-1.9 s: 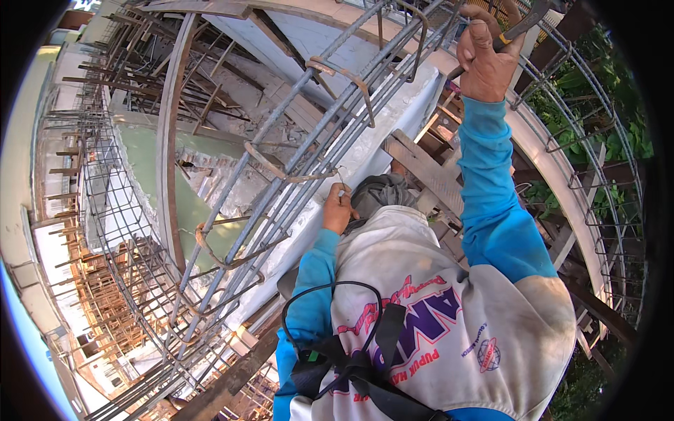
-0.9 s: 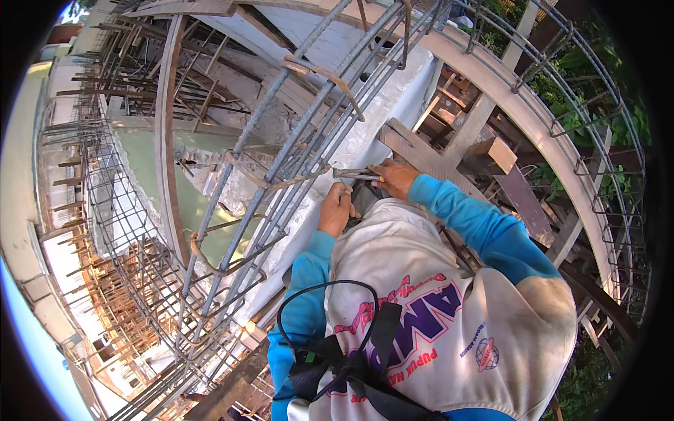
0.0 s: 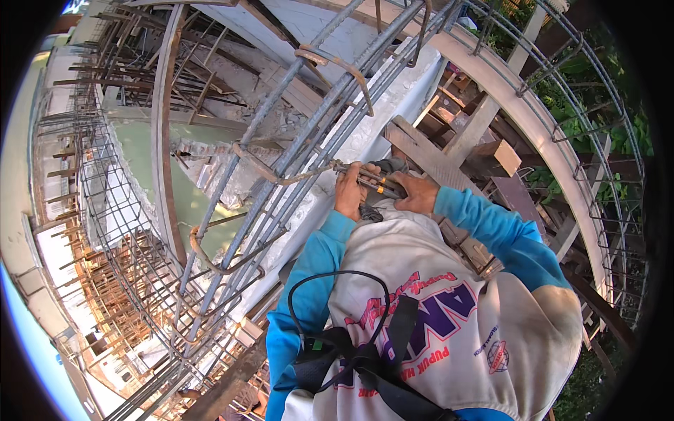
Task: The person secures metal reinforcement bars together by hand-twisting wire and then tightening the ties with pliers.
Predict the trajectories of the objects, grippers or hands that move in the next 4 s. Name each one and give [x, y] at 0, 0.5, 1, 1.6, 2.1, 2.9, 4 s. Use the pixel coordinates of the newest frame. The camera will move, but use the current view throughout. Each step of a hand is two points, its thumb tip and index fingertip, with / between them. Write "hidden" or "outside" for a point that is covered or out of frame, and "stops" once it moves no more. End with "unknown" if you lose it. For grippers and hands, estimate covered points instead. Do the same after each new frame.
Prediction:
small coil of tie wire: [370, 213] [381, 197] [394, 165] [387, 187] [371, 194] hidden hidden
right hand: [389, 207]/[388, 190] [393, 196]/[398, 192] [395, 199]/[405, 177] [399, 195]/[402, 176] [399, 184]/[400, 195] [402, 192]/[408, 199] [398, 190]/[404, 169]

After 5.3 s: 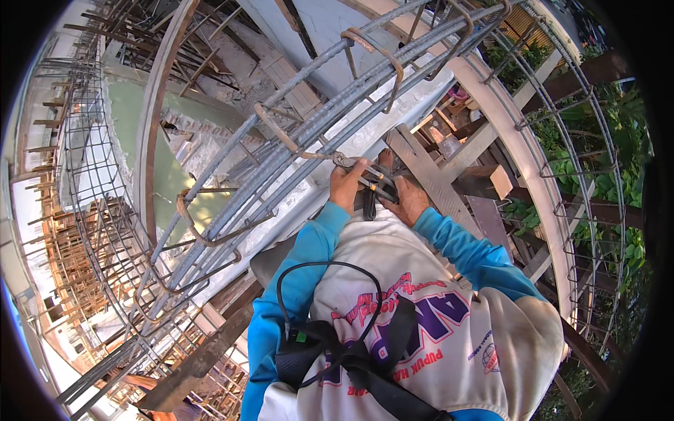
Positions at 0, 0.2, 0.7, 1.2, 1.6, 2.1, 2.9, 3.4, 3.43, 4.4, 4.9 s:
metal pliers with yellow-banded handles: [371, 178] [371, 176] [372, 174] [379, 176] [389, 174] [375, 174] [392, 162] [376, 175] [377, 175] [372, 171] [372, 171]
small coil of tie wire: hidden hidden hidden [368, 191] [348, 188] [351, 187] [359, 185] [351, 206] [351, 205] [363, 194] [353, 200]
left hand: [363, 160]/[366, 160] [364, 161]/[367, 157] [358, 161]/[366, 157] [386, 193]/[378, 172] [356, 202]/[350, 205] [351, 196]/[348, 200] [367, 195]/[363, 195] [360, 214]/[355, 215] [366, 212]/[360, 213] [373, 207]/[368, 205] [366, 212]/[359, 212]
right hand: [390, 200]/[396, 178] [392, 200]/[390, 179] [388, 185]/[385, 199] [396, 198]/[392, 190] [416, 187]/[406, 173] [392, 196]/[389, 183] [403, 186]/[402, 177] [392, 196]/[393, 181] [392, 196]/[393, 181] [380, 196]/[386, 190] [380, 192]/[392, 194]

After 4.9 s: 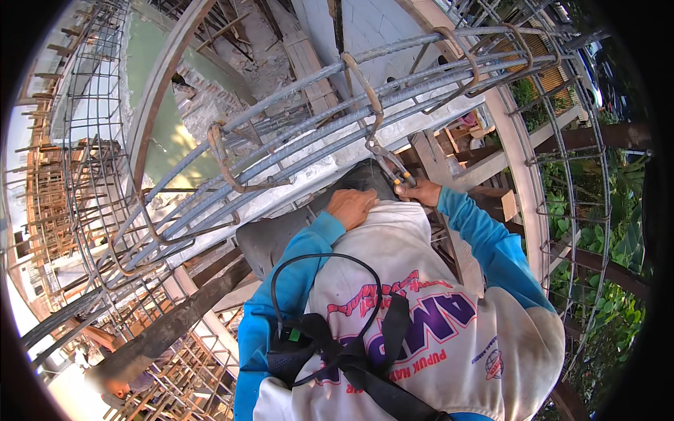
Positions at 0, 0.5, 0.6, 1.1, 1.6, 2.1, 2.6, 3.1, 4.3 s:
metal pliers with yellow-banded handles: [391, 166] [401, 170] [400, 167] [407, 166] [417, 168] [529, 120] [529, 91] [476, 101] [471, 103]
small coil of tie wire: [368, 189] [340, 187] [339, 187] [334, 187] [368, 188] [350, 210] [352, 209] [360, 213] [338, 216]
left hand: [377, 204]/[370, 203] [341, 185]/[341, 183] [368, 185]/[369, 180] [337, 190]/[338, 194] [371, 203]/[370, 199] [351, 227]/[356, 223] [346, 227]/[353, 222] [362, 221]/[367, 214] [337, 226]/[350, 221]
right hand: [396, 188]/[402, 194] [406, 190]/[409, 183] [405, 188]/[409, 181] [408, 188]/[410, 182] [415, 187]/[419, 183] [519, 111]/[516, 104] [516, 79]/[512, 73] [481, 93]/[494, 88] [343, 167]/[333, 184]

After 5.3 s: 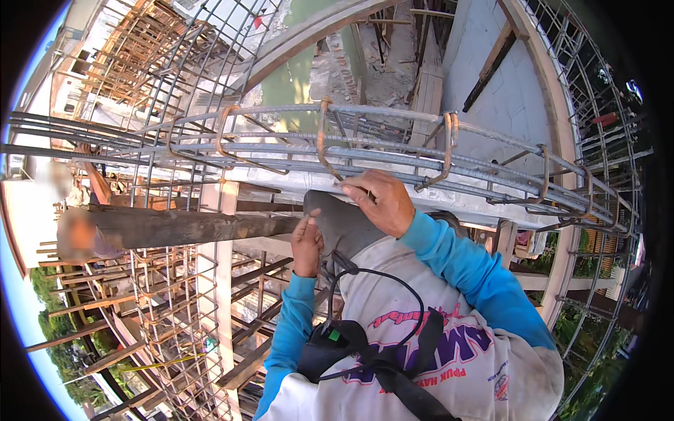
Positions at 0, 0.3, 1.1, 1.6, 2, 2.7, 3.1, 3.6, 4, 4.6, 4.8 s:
small coil of tie wire: [313, 217] [335, 177] [334, 176] [339, 207] [332, 193] [333, 178] [338, 182] [338, 183] [323, 225] [329, 232] [343, 234]
left hand: [311, 219]/[317, 211] [339, 173]/[346, 170] [339, 168]/[347, 174] [341, 180]/[345, 172] [330, 191]/[345, 172] [337, 185]/[332, 172] [326, 180]/[336, 167] [335, 179]/[344, 184] [333, 176]/[339, 185] [333, 180]/[335, 170] [333, 185]/[335, 175]
right hand: [347, 196]/[346, 192] [350, 161]/[355, 149] [356, 184]/[355, 176] [341, 196]/[327, 188] [333, 171]/[343, 157] [326, 182]/[333, 161] [342, 184]/[351, 155] [353, 170]/[344, 174] [355, 172]/[351, 176] [363, 172]/[359, 177] [349, 172]/[347, 179]

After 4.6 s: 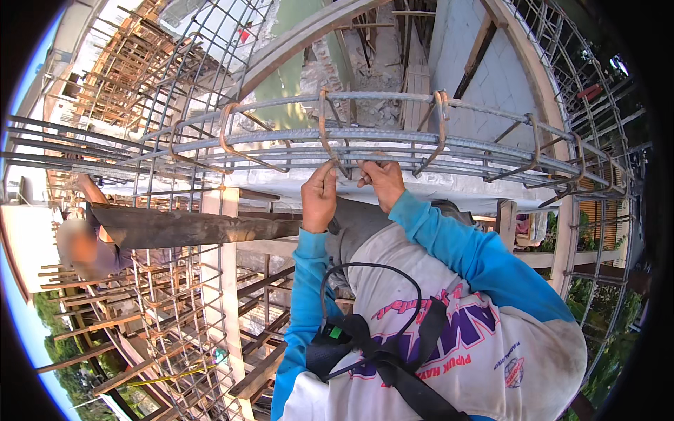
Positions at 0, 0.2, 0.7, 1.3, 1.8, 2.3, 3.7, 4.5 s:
metal pliers with yellow-banded handles: [566, 193] [566, 193] [566, 193] [566, 193] [566, 193] [566, 193] [598, 219] [415, 208]
small coil of tie wire: [333, 223] [347, 225] [374, 222] [341, 186] [331, 181] [323, 184] [324, 184] [327, 212]
left hand: [334, 171]/[335, 162] [335, 176]/[335, 167] [357, 201]/[352, 185] [337, 176]/[341, 175] [337, 178]/[336, 186] [325, 168]/[318, 175] [331, 182]/[330, 189] [329, 194]/[330, 195]
right hand: [362, 162]/[359, 168] [349, 164]/[347, 171] [345, 176]/[339, 177] [349, 183]/[342, 175] [352, 183]/[346, 180] [326, 187]/[321, 189] [616, 231]/[609, 229] [420, 233]/[409, 242]

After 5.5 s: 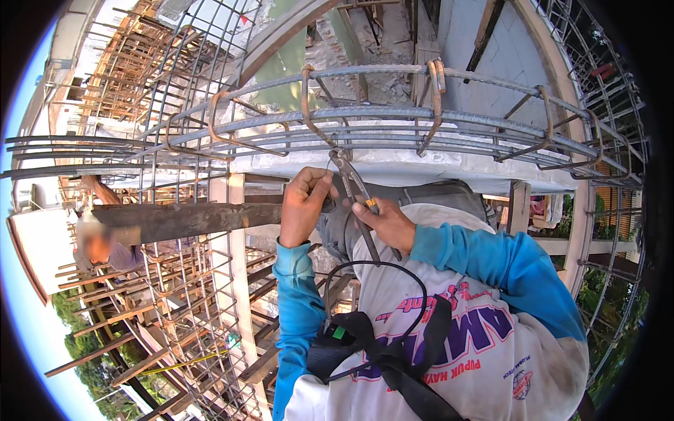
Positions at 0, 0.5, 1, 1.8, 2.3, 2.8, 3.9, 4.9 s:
metal pliers with yellow-banded handles: [359, 197] [377, 189] [372, 179] [381, 179] [383, 181] [376, 182] [381, 182] [382, 180]
small coil of tie wire: [326, 202] [366, 181] [389, 176] [386, 164] [365, 189] [341, 216] hidden [373, 218]
left hand: [330, 179]/[332, 177] [358, 157]/[382, 152] [371, 165]/[376, 157] [367, 158]/[377, 165] [368, 156]/[379, 167] [364, 158]/[373, 169] [371, 159]/[376, 174] [367, 154]/[369, 168]
right hand: [354, 209]/[354, 207] [379, 196]/[387, 211] [384, 208]/[387, 191] [389, 212]/[387, 214] [398, 208]/[392, 220] [395, 199]/[392, 220] [393, 200]/[398, 228] [400, 227]/[396, 205]

